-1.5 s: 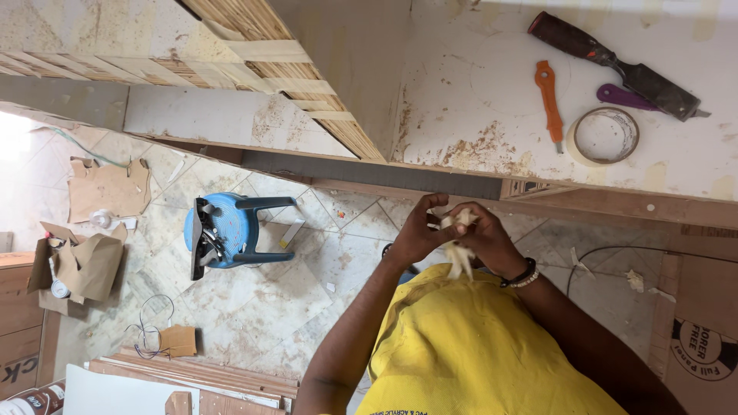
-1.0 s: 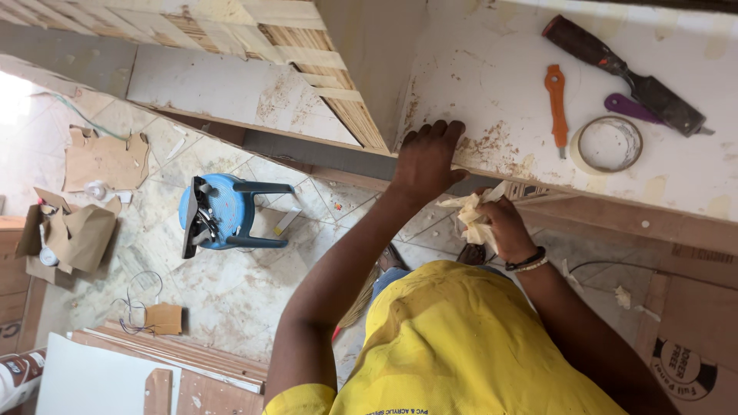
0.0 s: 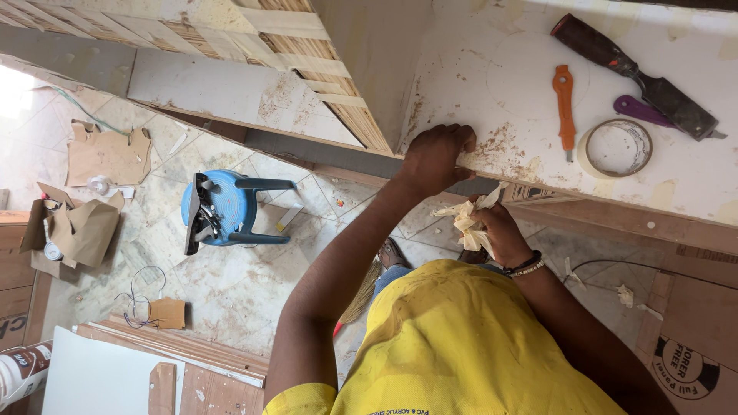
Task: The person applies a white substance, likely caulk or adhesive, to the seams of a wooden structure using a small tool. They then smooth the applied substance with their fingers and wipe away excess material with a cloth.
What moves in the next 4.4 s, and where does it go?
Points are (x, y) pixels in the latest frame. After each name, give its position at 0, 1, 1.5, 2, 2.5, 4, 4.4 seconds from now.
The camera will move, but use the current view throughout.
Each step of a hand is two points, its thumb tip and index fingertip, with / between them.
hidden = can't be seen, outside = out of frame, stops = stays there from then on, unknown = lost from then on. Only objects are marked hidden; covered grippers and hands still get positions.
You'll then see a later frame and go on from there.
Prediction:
crumpled wad of masking tape: (470, 224) (476, 230) (462, 224) (493, 232) (503, 234) (521, 241) (543, 246)
left hand: (473, 176)/(467, 147) (449, 197)/(448, 193) (457, 232)/(461, 227) (495, 211)/(496, 184) (508, 189)/(530, 150) (511, 244)/(511, 242) (541, 266)/(549, 250)
right hand: (475, 212)/(467, 202) (483, 220)/(474, 207) (478, 214)/(464, 203) (490, 219)/(488, 214) (500, 223)/(498, 217) (530, 230)/(520, 218) (548, 242)/(532, 228)

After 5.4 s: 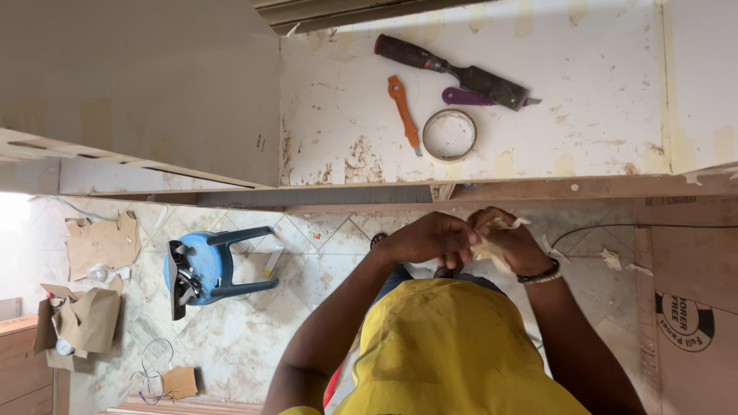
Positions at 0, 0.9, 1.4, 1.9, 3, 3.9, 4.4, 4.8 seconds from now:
crumpled wad of masking tape: (489, 247) (480, 243) (473, 236) (471, 230) (478, 240) (441, 237) (452, 252) (447, 264)
left hand: (468, 240)/(476, 242) (461, 174)/(457, 156) (458, 180)/(453, 176) (454, 223)/(460, 207) (466, 268)/(460, 256) (449, 250)/(449, 220) (456, 264)/(461, 245) (454, 258)/(457, 252)
right hand: (486, 231)/(479, 229) (482, 228)/(478, 228) (476, 217)/(466, 216) (474, 202)/(461, 199) (501, 218)/(475, 214) (515, 162)/(514, 143) (520, 160)/(521, 152) (515, 160)/(520, 157)

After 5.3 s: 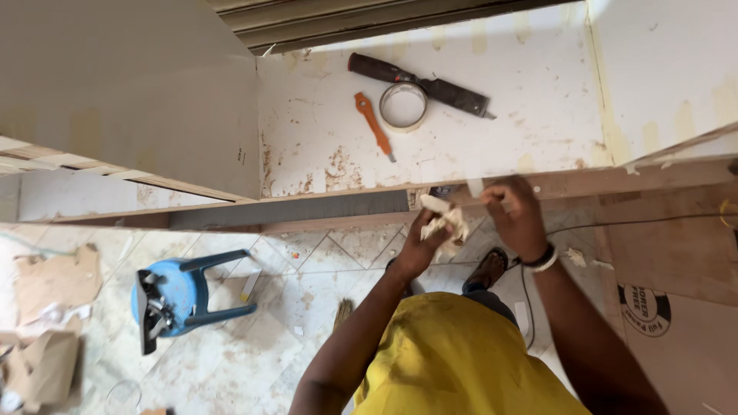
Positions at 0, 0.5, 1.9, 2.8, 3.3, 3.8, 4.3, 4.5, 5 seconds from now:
crumpled wad of masking tape: (447, 222) (468, 211) (500, 217) (515, 237) (532, 251) (560, 245) (581, 225) stops
left hand: (451, 227)/(453, 211) (470, 195)/(474, 201) (494, 189)/(501, 204) (518, 232)/(519, 230) (526, 234)/(542, 240) (534, 212)/(570, 244) (568, 183)/(570, 166) (576, 155)/(575, 146) (577, 183)/(570, 177)
right hand: (486, 194)/(489, 192) (531, 189)/(531, 184) (517, 176)/(523, 168) (562, 225)/(565, 208) (515, 262)/(518, 220) (576, 226)/(561, 229) (607, 200)/(590, 202) (602, 202)/(582, 205) (597, 191)/(568, 201)

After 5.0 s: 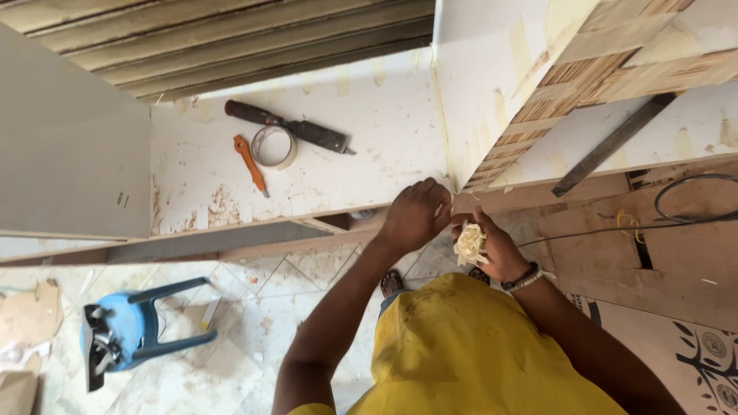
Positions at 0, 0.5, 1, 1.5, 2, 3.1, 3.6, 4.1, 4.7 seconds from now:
crumpled wad of masking tape: (470, 243) (458, 230) (456, 241) (518, 254) (506, 262) (498, 280) (496, 272) (486, 252) (464, 249)
left hand: (447, 206)/(442, 201) (445, 222)/(443, 220) (434, 215)/(443, 217) (479, 204)/(492, 205) (464, 204)/(462, 218) (464, 202)/(474, 209) (439, 189)/(449, 196) (365, 81)/(381, 91) (431, 266)/(434, 273)
right hand: (479, 211)/(457, 221) (456, 193)/(438, 209) (455, 221)/(451, 234) (523, 233)/(514, 235) (517, 230)/(503, 236) (507, 251)/(493, 259) (500, 250)/(490, 253) (488, 226)/(476, 231) (472, 223)/(444, 221)

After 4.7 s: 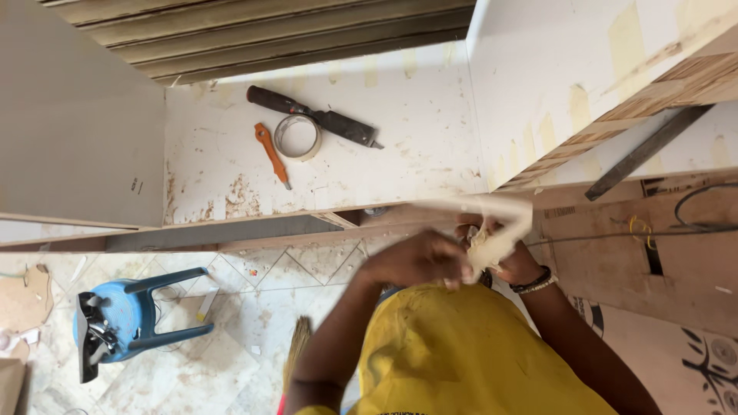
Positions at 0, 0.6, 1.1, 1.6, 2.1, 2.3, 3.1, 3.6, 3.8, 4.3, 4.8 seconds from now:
crumpled wad of masking tape: (484, 249) (439, 276) (480, 253) (484, 269) (552, 263) (577, 258) (579, 260) (580, 278) (575, 255) (579, 169) (574, 164)
left hand: (461, 266)/(462, 272) (431, 284)/(430, 277) (454, 222)/(448, 184) (487, 173)/(478, 117) (493, 229)/(488, 198) (583, 298)/(576, 231) (600, 267)/(594, 247) (597, 284)/(592, 262) (599, 259)/(593, 235) (601, 166)/(595, 147) (594, 165)/(585, 143)
right hand: (494, 223)/(463, 220) (431, 272)/(428, 258) (490, 238)/(483, 234) (491, 257)/(485, 250) (563, 253)/(553, 247) (595, 258)/(589, 223) (737, 97)/outside (737, 88)/outside outside outside outside

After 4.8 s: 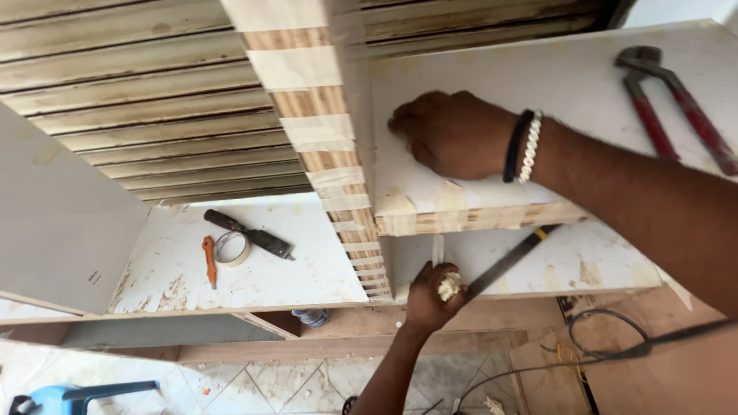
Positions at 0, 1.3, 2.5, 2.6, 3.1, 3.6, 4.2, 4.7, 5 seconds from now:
crumpled wad of masking tape: (449, 286) (386, 382) (349, 287) stops
left hand: (465, 288)/(455, 269) (399, 374)/(391, 362) (377, 284)/(340, 260) (384, 281)/(351, 253) (383, 280)/(354, 252) (380, 281)/(351, 253) (383, 282)/(356, 257) stops
right hand: (418, 148)/(397, 125) (409, 262)/(396, 238) (405, 152)/(375, 120) (406, 148)/(378, 120) (395, 139)/(371, 105) (391, 114)/(400, 88) (387, 110)/(387, 97) (383, 129)/(394, 116) (383, 136)/(374, 124)

